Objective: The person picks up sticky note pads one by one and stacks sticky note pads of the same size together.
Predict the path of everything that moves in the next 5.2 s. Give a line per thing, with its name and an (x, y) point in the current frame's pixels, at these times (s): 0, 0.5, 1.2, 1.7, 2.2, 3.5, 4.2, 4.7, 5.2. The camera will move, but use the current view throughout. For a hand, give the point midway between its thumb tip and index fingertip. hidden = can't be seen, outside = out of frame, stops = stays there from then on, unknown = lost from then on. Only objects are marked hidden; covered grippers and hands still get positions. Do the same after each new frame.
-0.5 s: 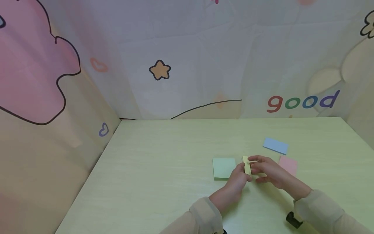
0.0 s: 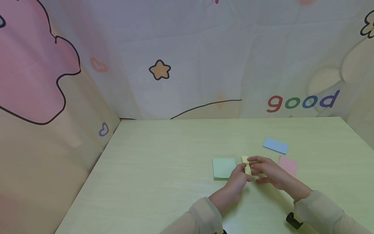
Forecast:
left hand: (247, 168) (247, 168) (246, 166) (246, 166) (246, 167) (250, 189) stops
right hand: (246, 161) (246, 161) (246, 159) (246, 161) (248, 161) (239, 149) (238, 151) stops

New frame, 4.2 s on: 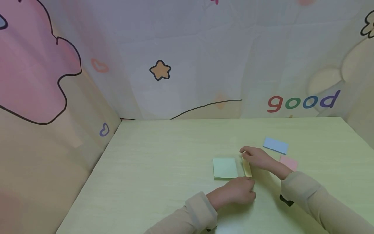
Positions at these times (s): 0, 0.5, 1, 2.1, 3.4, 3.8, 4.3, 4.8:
left hand: (248, 188) (248, 189) (248, 189) (242, 163) (244, 164) (243, 158) (241, 151) (242, 152)
right hand: (239, 151) (237, 152) (237, 152) (245, 153) (245, 155) (246, 152) stops

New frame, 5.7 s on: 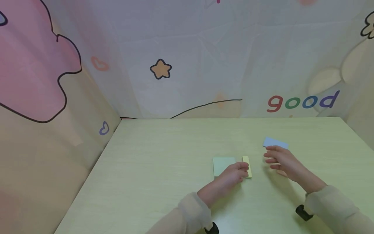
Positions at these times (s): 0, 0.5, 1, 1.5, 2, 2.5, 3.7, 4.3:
left hand: (246, 167) (251, 176) (255, 178) (256, 177) (256, 178) (259, 176) (268, 172) (268, 171)
right hand: (261, 148) (272, 147) (279, 146) (280, 148) (276, 151) (277, 150) (285, 155) (284, 156)

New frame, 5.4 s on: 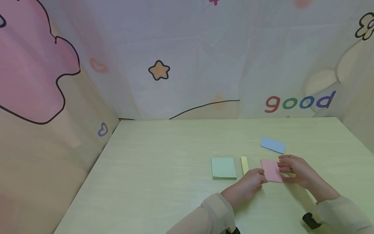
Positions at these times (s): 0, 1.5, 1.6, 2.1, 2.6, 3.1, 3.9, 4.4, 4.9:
right hand: (275, 156) (270, 153) (270, 152) (276, 144) (273, 143) (266, 141) (257, 142) stops

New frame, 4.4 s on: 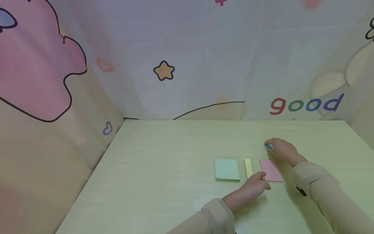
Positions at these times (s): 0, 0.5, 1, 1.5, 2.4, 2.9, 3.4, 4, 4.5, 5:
blue sticky note pad: (271, 146) (272, 148) (278, 155) (281, 156) (285, 156) (286, 157) (287, 158) (287, 160) (288, 161) (289, 161)
right hand: (261, 145) (264, 145) (269, 147) (273, 148) (280, 146) (283, 149) (287, 152) (282, 147) (282, 152) (288, 153)

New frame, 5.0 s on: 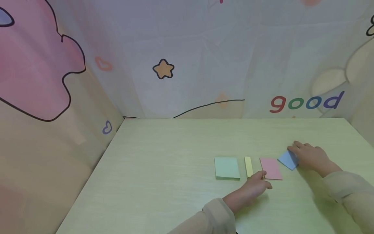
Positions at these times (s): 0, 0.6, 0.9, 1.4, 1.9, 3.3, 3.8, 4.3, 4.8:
blue sticky note pad: (289, 159) (289, 159) (289, 159) (289, 160) (288, 160) (282, 158) (278, 163) (275, 166) (275, 167)
right hand: (288, 151) (291, 155) (290, 154) (288, 156) (288, 156) (282, 154) (277, 156) (273, 158) (270, 159)

